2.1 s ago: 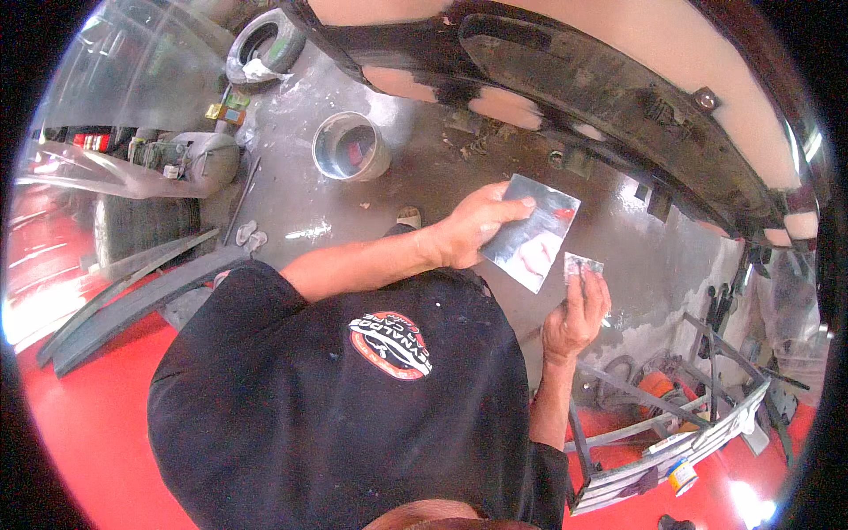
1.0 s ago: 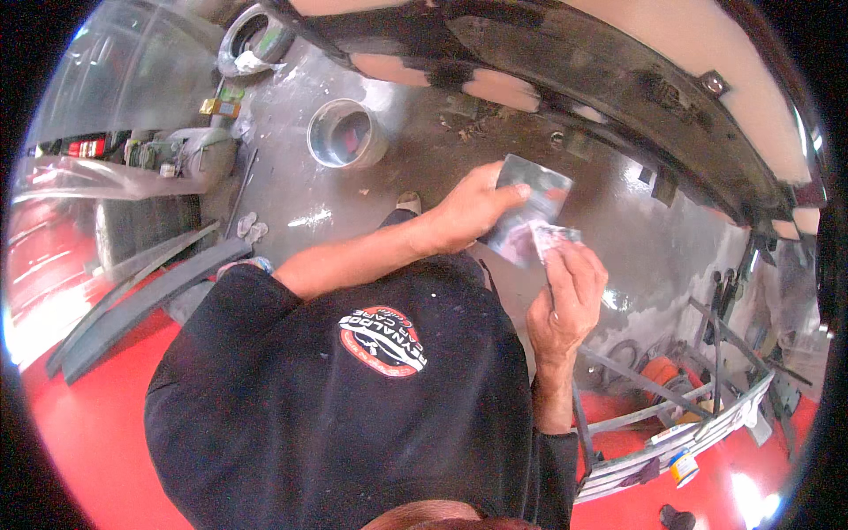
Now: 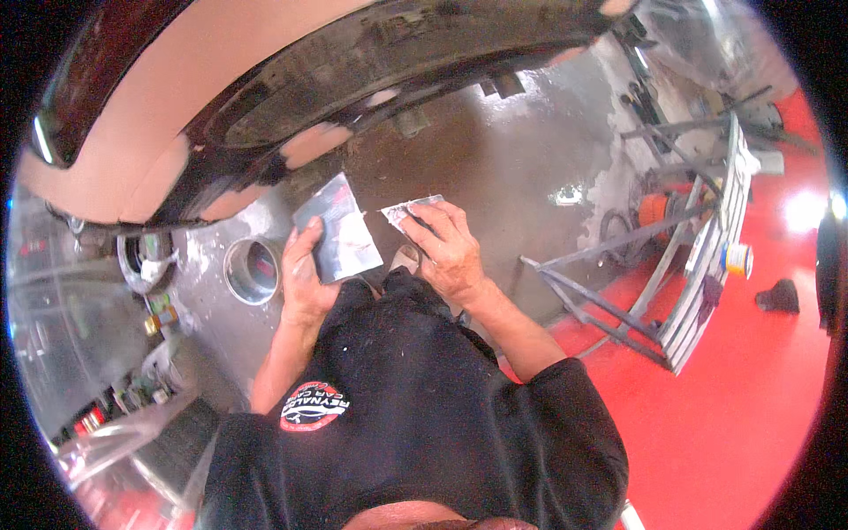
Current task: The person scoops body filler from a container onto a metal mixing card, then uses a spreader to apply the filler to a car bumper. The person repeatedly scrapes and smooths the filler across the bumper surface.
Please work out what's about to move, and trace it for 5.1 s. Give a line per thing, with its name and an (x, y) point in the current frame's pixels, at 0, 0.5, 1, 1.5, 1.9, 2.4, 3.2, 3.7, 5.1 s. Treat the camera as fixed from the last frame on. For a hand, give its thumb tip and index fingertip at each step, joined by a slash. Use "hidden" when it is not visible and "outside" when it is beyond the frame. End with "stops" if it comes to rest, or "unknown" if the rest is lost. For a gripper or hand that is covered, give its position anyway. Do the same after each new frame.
large metal mixing card: (338, 228) (360, 222) (340, 195) (294, 186) (308, 203) (372, 197) (351, 201) (348, 194) (340, 183)
small metal spreader: (413, 217) (449, 219) (397, 241) (348, 211) (348, 196) (390, 220) (402, 205) (375, 215) (412, 203)
left hand: (315, 218)/(324, 208) (331, 206)/(342, 192) (326, 188)/(333, 170) (289, 178)/(297, 166) (294, 185)/(306, 182) (366, 189)/(367, 188) (341, 199)/(344, 193) (344, 195)/(343, 191) (332, 182)/(329, 172)
right hand: (420, 249)/(401, 220) (447, 254)/(436, 222) (405, 275)/(378, 247) (342, 246)/(318, 215) (351, 224)/(333, 193) (391, 243)/(378, 221) (407, 214)/(400, 201) (379, 233)/(363, 220) (416, 212)/(412, 198)

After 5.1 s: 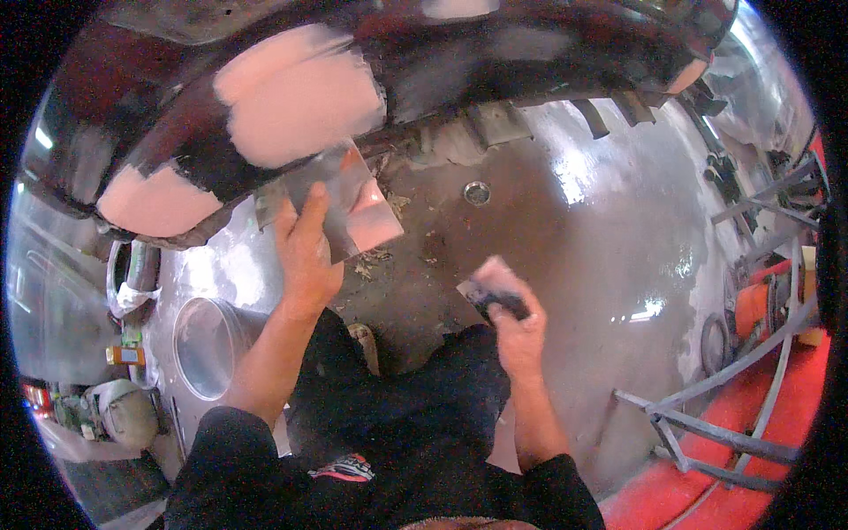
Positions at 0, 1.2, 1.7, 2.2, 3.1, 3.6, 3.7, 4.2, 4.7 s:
large metal mixing card: (339, 203) (424, 254) (417, 259) (407, 245) stops
small metal spreader: (492, 290) (561, 110) (539, 57) (533, 65) (517, 85) (545, 50) (542, 48) (527, 90) (532, 43)
left hand: (318, 192)/(321, 176) (415, 230)/(425, 226) (412, 244)/(416, 226) (398, 224)/(413, 218) (399, 237)/(407, 218) (402, 239)/(407, 222) (401, 241)/(407, 224) (393, 233)/(405, 227) (398, 233)/(408, 223)
right hand: (495, 310)/(492, 279) (560, 122)/(559, 86) (528, 76)/(527, 39) (518, 93)/(512, 49) (516, 110)/(502, 67) (535, 73)/(532, 33) (527, 70)/(527, 30) (517, 113)/(508, 74) (518, 59)/(515, 25)

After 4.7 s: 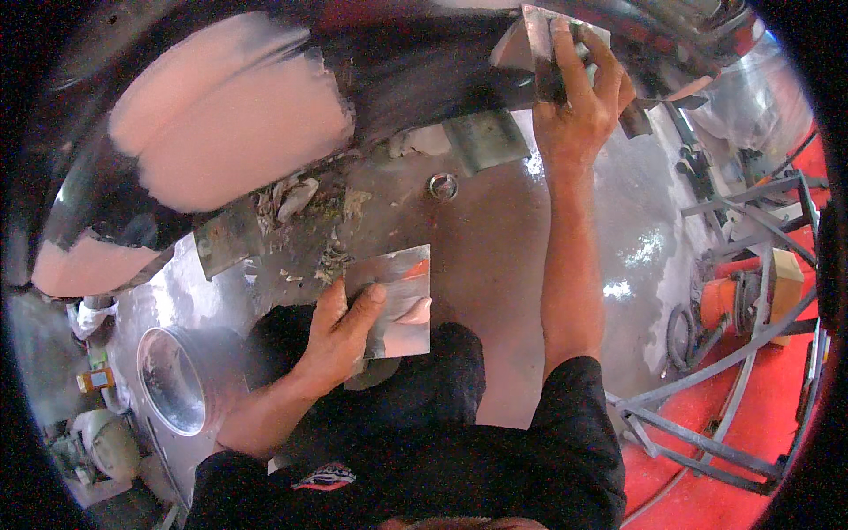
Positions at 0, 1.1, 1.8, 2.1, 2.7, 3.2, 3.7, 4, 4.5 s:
small metal spreader: (564, 52) (584, 57) (589, 68) (557, 69) (601, 79) (592, 63) (587, 102) (622, 63) (526, 215)
left hand: (378, 287)/(387, 266) (369, 290)/(374, 270) (382, 296)/(386, 272) (378, 293)/(384, 264) (378, 288)/(385, 271) (374, 291)/(376, 263) (375, 295)/(376, 264) (372, 290)/(377, 268) (345, 275)/(364, 259)
right hand: (538, 67)/(550, 26) (567, 87)/(570, 41) (578, 85)/(584, 46) (537, 92)/(545, 50) (591, 95)/(606, 56) (575, 87)/(586, 43) (577, 117)/(584, 81) (617, 86)/(626, 46) (527, 224)/(528, 184)

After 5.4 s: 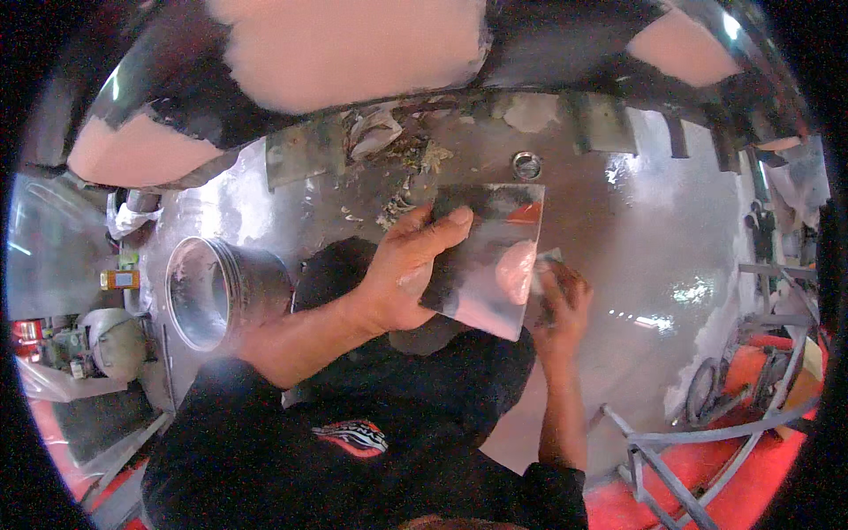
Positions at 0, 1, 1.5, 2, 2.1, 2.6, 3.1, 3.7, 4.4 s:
large metal mixing card: (484, 258) (517, 525) hidden hidden hidden (195, 253) (194, 262) (191, 260) (192, 269)
small metal spreader: (549, 281) hidden (601, 489) hidden hidden (531, 363) (549, 114) (482, 86) (546, 79)
left hand: (465, 228)/(478, 211) (542, 475)/(546, 430) unknown

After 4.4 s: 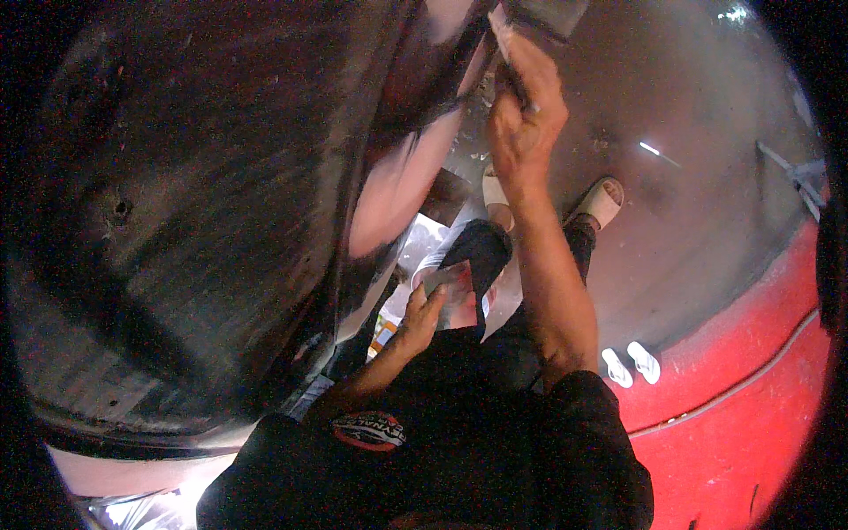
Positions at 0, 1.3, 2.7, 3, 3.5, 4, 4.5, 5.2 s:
large metal mixing card: (449, 295) (448, 294) (452, 297) (451, 296) (455, 294) (453, 293) (456, 295) (470, 263)
small metal spreader: (507, 53) (510, 101) (485, 100) (484, 124) (483, 95) (525, 64) (475, 110) (530, 271)
left hand: (441, 286)/(445, 278) (440, 286)/(443, 277) (442, 287)/(446, 281) (443, 285)/(445, 278) (446, 286)/(451, 276) (447, 286)/(448, 275) (447, 286)/(453, 280) (462, 257)/(465, 236)
right hand: (507, 82)/(502, 41) (499, 120)/(499, 83) (481, 118)/(485, 79) (483, 148)/(483, 113) (478, 113)/(482, 71) (519, 80)/(522, 49) (467, 132)/(475, 90) (527, 303)/(508, 276)

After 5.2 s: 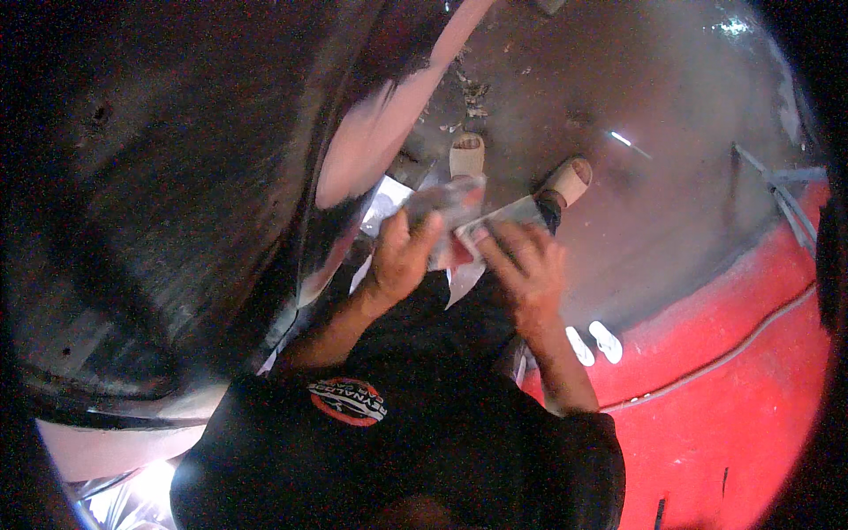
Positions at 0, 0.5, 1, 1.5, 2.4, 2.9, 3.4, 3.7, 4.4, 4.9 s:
large metal mixing card: (441, 223) (421, 246) (422, 252) (417, 253) (418, 253) (417, 253) (418, 253) (409, 222) (418, 265) (415, 271)
small metal spreader: (501, 233) (533, 69) (449, 82) (510, 15) (483, 39) (489, 82) (434, 113) (449, 251) (502, 26) (436, 98)
left hand: (433, 215)/(436, 196) (413, 234)/(416, 223) (415, 240)/(418, 232) (410, 243)/(410, 237) (409, 244)/(410, 237) (409, 244)/(408, 238) (409, 242)/(409, 235) (399, 218)/(416, 208) (399, 254)/(413, 227) (399, 263)/(405, 225)
right hand: (496, 265)/(480, 237) (520, 86)/(527, 49) (434, 106)/(446, 61) (508, 37)/(508, 4) (469, 58)/(481, 17) (478, 90)/(482, 57) (444, 133)/(441, 96) (456, 278)/(441, 257) (467, 31)/outside (426, 120)/(438, 78)

